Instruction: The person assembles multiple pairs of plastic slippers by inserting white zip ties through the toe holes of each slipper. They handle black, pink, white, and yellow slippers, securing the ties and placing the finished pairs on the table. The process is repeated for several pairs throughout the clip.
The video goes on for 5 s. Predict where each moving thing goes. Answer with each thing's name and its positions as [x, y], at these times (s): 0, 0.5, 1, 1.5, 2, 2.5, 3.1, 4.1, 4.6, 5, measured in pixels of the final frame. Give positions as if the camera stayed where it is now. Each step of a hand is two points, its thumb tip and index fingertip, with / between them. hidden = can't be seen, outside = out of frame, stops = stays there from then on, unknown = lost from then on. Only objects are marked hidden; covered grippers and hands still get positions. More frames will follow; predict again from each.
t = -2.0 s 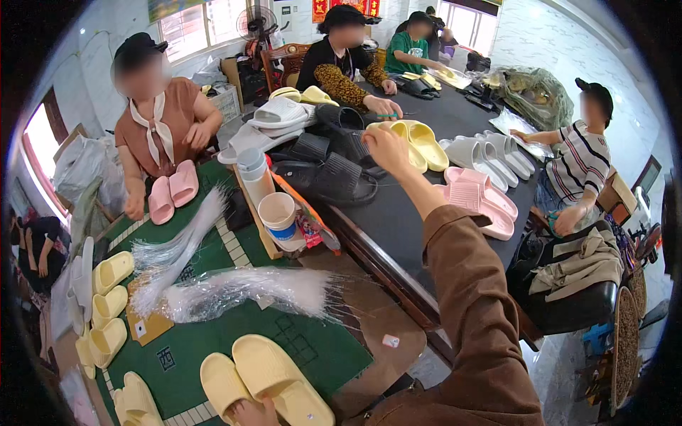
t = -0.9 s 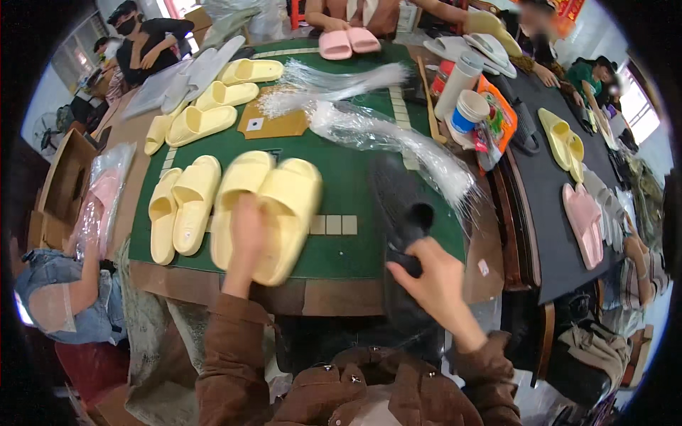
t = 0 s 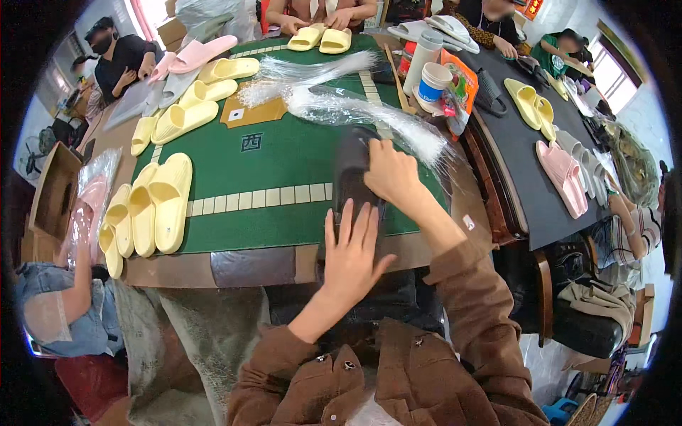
black slipper with size sticker: [358, 181] [441, 177] [370, 207] [371, 212] [371, 212] [371, 212] [369, 218] [365, 225] [370, 238] [370, 238]
black slipper: [343, 229] [294, 209] [306, 222] [316, 214] [316, 214] [316, 214] [313, 221] [310, 218] [315, 230] [318, 228]
white zip tie: hidden [449, 123] [427, 185] [392, 179] [442, 256] [352, 222] [337, 204] [336, 205] [345, 172] [325, 172]
left hand: [385, 256]/[377, 215] [268, 240]/[287, 208] [282, 207]/[298, 174] [351, 219]/[353, 187] [359, 290]/[365, 284] [351, 236]/[328, 206] [356, 226]/[327, 201] [338, 216]/[320, 211] [350, 220]/[333, 219] [354, 219]/[337, 217]
right hand: [371, 169]/[377, 150] [457, 149]/[437, 121] [378, 175]/[369, 155] [407, 185]/[391, 176] [509, 195]/[502, 192] [379, 215]/[375, 211] [354, 210]/[358, 211] [346, 218]/[350, 220] [361, 158]/[367, 161] [344, 171]/[354, 163]

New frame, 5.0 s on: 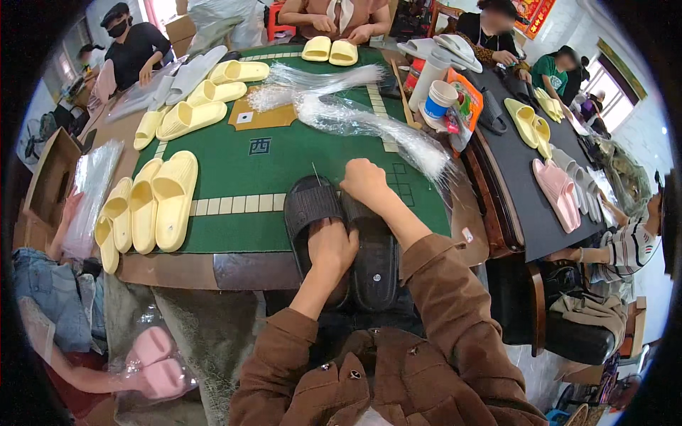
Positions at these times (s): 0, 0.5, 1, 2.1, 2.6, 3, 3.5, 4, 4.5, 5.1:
black slipper: [318, 237] [318, 240] [322, 254] [322, 254] [322, 254] [322, 254] [322, 254] [322, 254] [322, 254] [329, 257]
white zip tie: [325, 183] [313, 173] [328, 175] [329, 160] [333, 162] [333, 162] [333, 163] [333, 168] [337, 169] hidden
left hand: [353, 230]/[335, 228] [356, 232]/[336, 230] [320, 188]/[318, 179] [325, 163]/[329, 163] [328, 166]/[330, 165] [328, 166]/[328, 164] [329, 167]/[328, 165] [328, 171]/[329, 167] [330, 170]/[330, 167] [343, 191]/[348, 169]
right hand: [343, 182]/[354, 175] [314, 168]/[321, 165] [334, 161]/[338, 163] [337, 160]/[337, 153] [342, 160]/[338, 156] [342, 162]/[339, 160] [340, 163]/[338, 161] [337, 166]/[340, 162] [343, 165]/[343, 166] [409, 161]/[406, 155]

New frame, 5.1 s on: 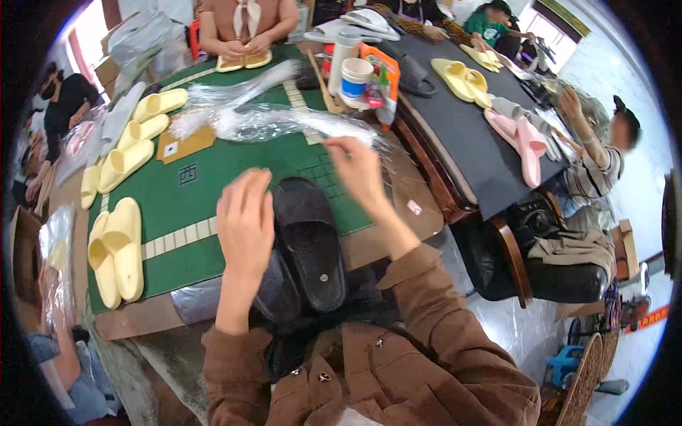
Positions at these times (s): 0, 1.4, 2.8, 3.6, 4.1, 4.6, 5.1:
black slipper with size sticker: [310, 241] [119, 243] [127, 243] stops
black slipper: [273, 266] [102, 259] [104, 267] stops
pair of pink slippers: [518, 143] [518, 143] [292, 224] [287, 219] [287, 219] [287, 219] [291, 214]
white zip tie: [328, 144] [480, 187] hidden [350, 194] [299, 255] [324, 298] [303, 231]
left hand: [266, 198]/[265, 174] [133, 248]/[131, 221] [231, 238]/[223, 213] [319, 269]/[326, 254] [210, 259]/[199, 238] [285, 236]/[262, 214] [306, 222]/[274, 198]
right hand: [334, 148]/[330, 143] [514, 210]/[507, 206] [295, 216]/[308, 212] [356, 186]/[343, 180] [369, 225]/[364, 216] [339, 229]/[331, 228] [304, 202]/[304, 199]

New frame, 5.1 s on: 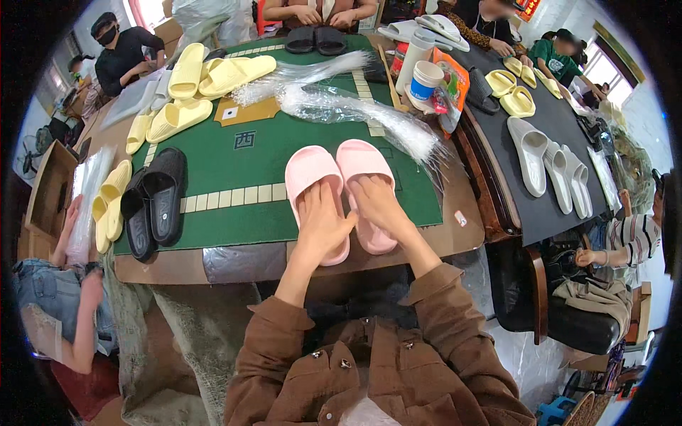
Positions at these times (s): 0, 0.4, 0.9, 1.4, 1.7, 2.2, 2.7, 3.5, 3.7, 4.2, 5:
white zip tie: [347, 218] [343, 201] [337, 180] [332, 160] [317, 154] [328, 149] [329, 144] [327, 149] [324, 150] [324, 155] [334, 156]
left hand: [351, 210]/[324, 181] [349, 196]/[336, 196] [345, 197]/[334, 198] [349, 192]/[334, 197] [348, 194]/[334, 202] [336, 193]/[327, 185] [327, 146]/[327, 145] [320, 147]/[322, 148] [318, 148]/[322, 150] [321, 151]/[324, 153] [338, 192]/[338, 170]
right hand: [353, 191]/[353, 188] [340, 194]/[345, 187] [340, 201]/[344, 197] [333, 154]/[340, 155] [321, 148]/[321, 148] [336, 144]/[331, 142] [334, 146]/[331, 141] [332, 149]/[331, 146] [331, 150]/[330, 146] [330, 151]/[330, 147] [426, 138]/[424, 131]

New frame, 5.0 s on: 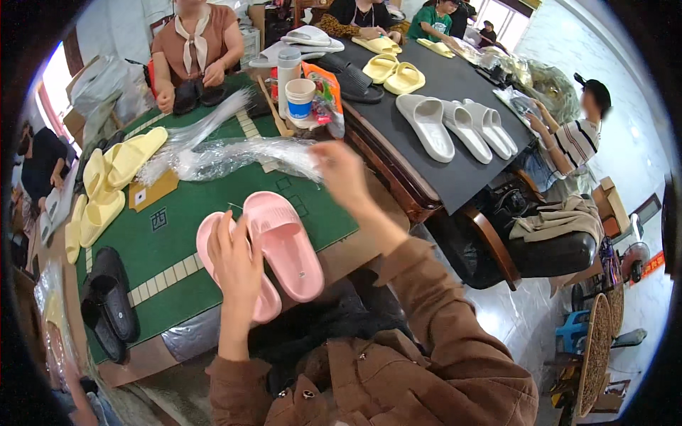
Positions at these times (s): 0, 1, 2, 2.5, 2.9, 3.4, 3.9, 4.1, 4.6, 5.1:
pair of pink slippers: [261, 253] [222, 271] [114, 305] stops
pair of grayish-white slippers: [443, 128] [439, 148] [262, 252] [267, 246] [258, 249] stops
plastic-wrapped bundle of white zip ties: [250, 155] [250, 155] [250, 155] [250, 155] [250, 155] [270, 171] [274, 159] stops
white zip tie: hidden hidden hidden [352, 182] [353, 207] [373, 230] [431, 198] [425, 192] [539, 185] [347, 264]
left hand: [251, 239]/[243, 219] [230, 284]/[218, 264] [164, 269]/[155, 255] [264, 232]/[261, 209] [342, 207]/[342, 179] [320, 206]/[322, 187] [344, 192]/[338, 169] [326, 188]/[334, 177] [322, 179]/[329, 165] [306, 287]/[333, 266]
right hand: [317, 154]/[314, 148] [446, 136]/[444, 134] [358, 182]/[361, 175] [362, 185]/[363, 184] [369, 226]/[370, 236] [414, 243]/[414, 244] [509, 192]/[509, 184] [480, 180]/[480, 175] [560, 194]/[553, 184] [366, 224]/[359, 215]

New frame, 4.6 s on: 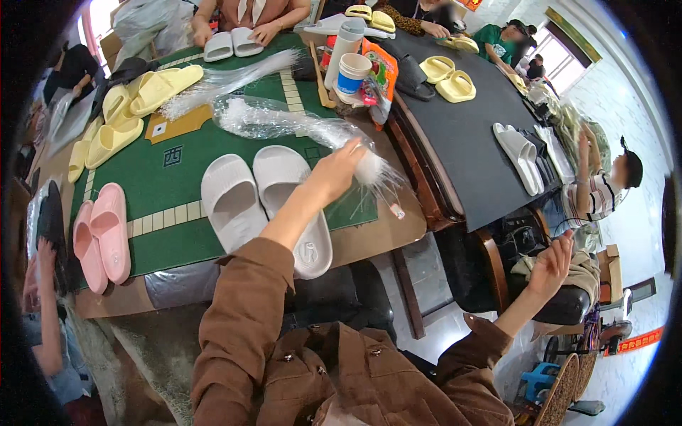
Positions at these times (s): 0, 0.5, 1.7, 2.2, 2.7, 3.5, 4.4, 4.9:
pair of grayish-white slippers: [266, 210] [266, 210] [266, 212] [267, 219] [266, 222] [267, 222] [269, 231] [269, 231]
white zip tie: [556, 229] [367, 251] hidden hidden [272, 153] [234, 155] [257, 150] [254, 155]
left hand: [352, 159]/[363, 147] [319, 264]/[349, 250] [280, 219]/[243, 183] [273, 206]/[255, 192] [272, 207]/[252, 196] [278, 209]/[261, 207] [253, 153]/[253, 151] [245, 155]/[249, 154]
right hand: [573, 244]/[570, 233] [397, 216]/[393, 205] [283, 195]/[288, 192] [271, 196]/[279, 207] [276, 150]/[276, 146] [232, 151]/[239, 149] [260, 148]/[263, 149] [270, 145]/[266, 139]

